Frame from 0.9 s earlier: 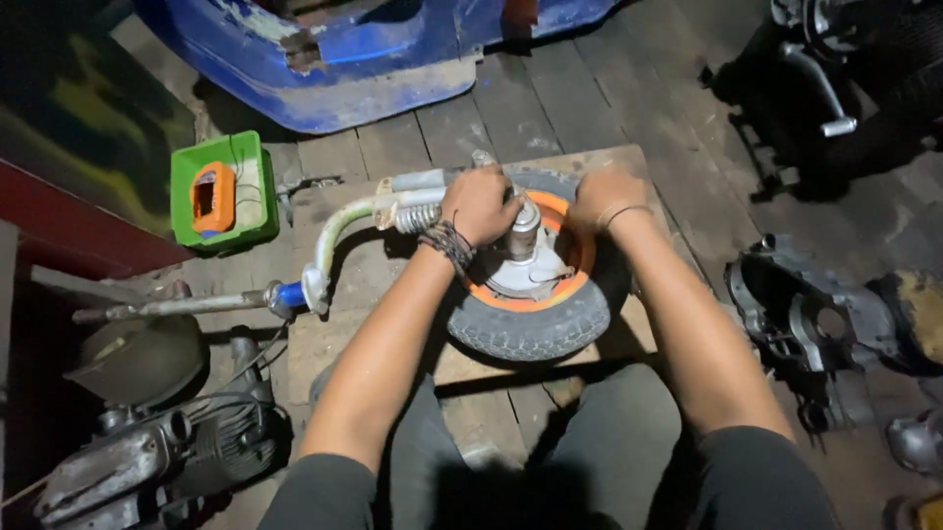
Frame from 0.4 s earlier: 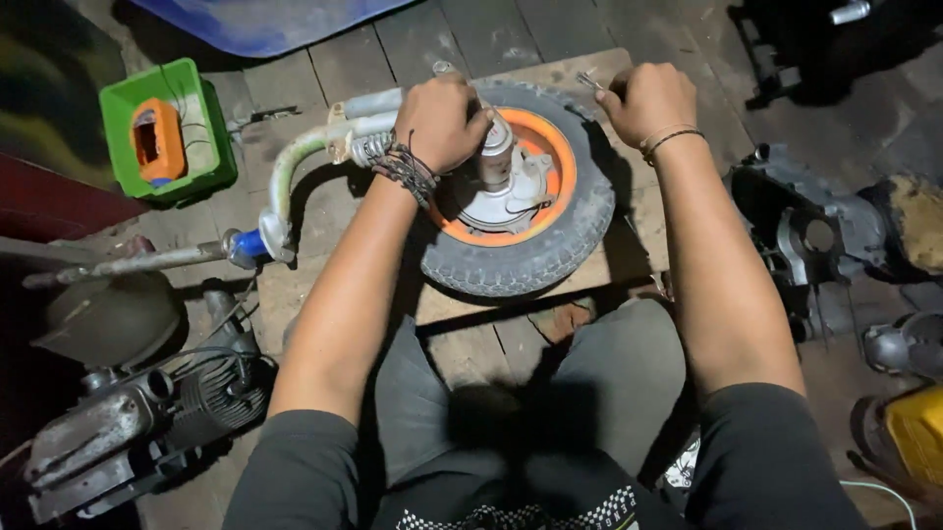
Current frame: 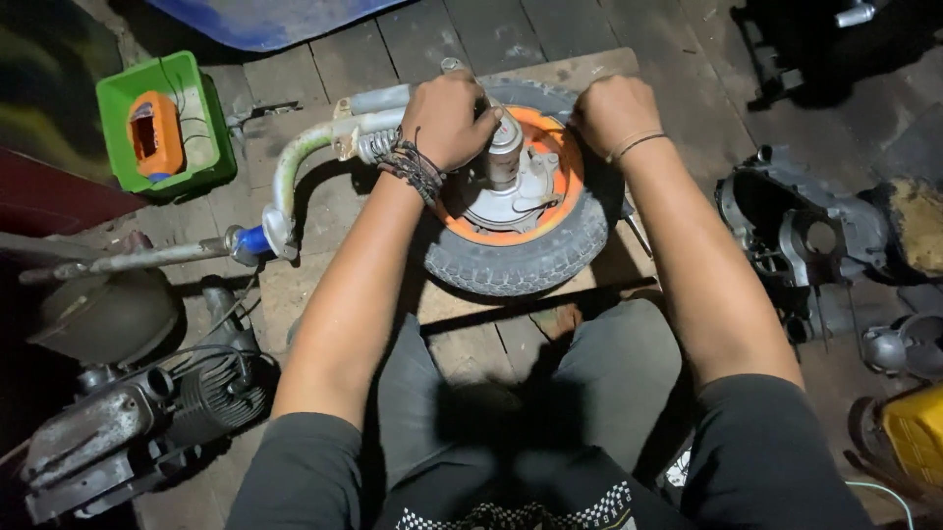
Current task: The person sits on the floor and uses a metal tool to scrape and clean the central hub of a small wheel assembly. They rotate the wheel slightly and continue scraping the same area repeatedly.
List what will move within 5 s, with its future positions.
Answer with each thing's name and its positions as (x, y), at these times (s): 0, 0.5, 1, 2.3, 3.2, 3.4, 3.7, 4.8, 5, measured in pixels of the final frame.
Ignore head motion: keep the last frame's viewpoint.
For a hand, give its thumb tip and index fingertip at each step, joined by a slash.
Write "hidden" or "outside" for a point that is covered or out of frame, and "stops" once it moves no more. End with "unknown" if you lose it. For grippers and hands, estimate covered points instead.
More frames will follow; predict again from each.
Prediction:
small metal scraping tool: (567, 94) (515, 111) (513, 104) hidden (605, 107) (613, 106) (611, 109) (623, 124) (623, 129)
left hand: (500, 109)/(472, 119) (492, 111)/(474, 111) (491, 111)/(474, 110) (500, 110)/(472, 120) (479, 117)/(469, 155) (488, 99)/(476, 144) (498, 104)/(490, 149) (493, 85)/(469, 126) (497, 90)/(468, 133)
right hand: (571, 116)/(589, 118) (534, 128)/(535, 128) (523, 126)/(535, 130) (543, 122)/(552, 123) (613, 99)/(628, 106) (618, 106)/(631, 112) (618, 104)/(632, 110) (624, 116)/(630, 122) (630, 121)/(623, 144)

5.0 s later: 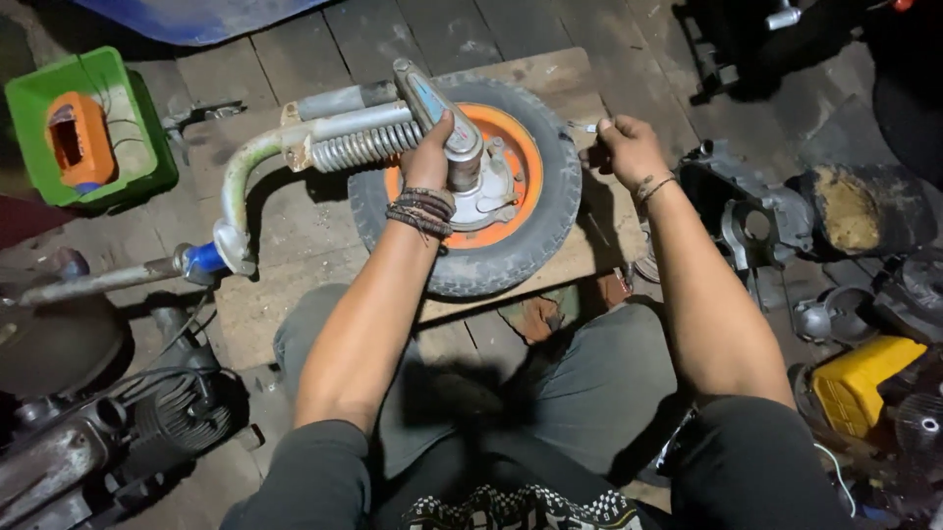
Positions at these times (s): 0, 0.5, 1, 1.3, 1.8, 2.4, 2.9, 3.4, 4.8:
small metal scraping tool: (588, 128) (530, 139) hidden hidden hidden hidden hidden hidden (559, 104)
left hand: (469, 96)/(438, 136) (452, 107)/(435, 139) (401, 73)/(380, 73) (455, 59)/(444, 46) (471, 85)/(457, 66) (470, 81)/(457, 65) (473, 81)/(454, 66) (471, 83)/(452, 55) (422, 45)/(402, 2)
right hand: (595, 120)/(588, 143) (529, 127)/(547, 132) (535, 129)/(557, 142) (497, 133)/(521, 132) (506, 124)/(501, 114) (519, 128)/(525, 131) (502, 131)/(531, 136) (517, 115)/(518, 120) (565, 102)/(591, 126)

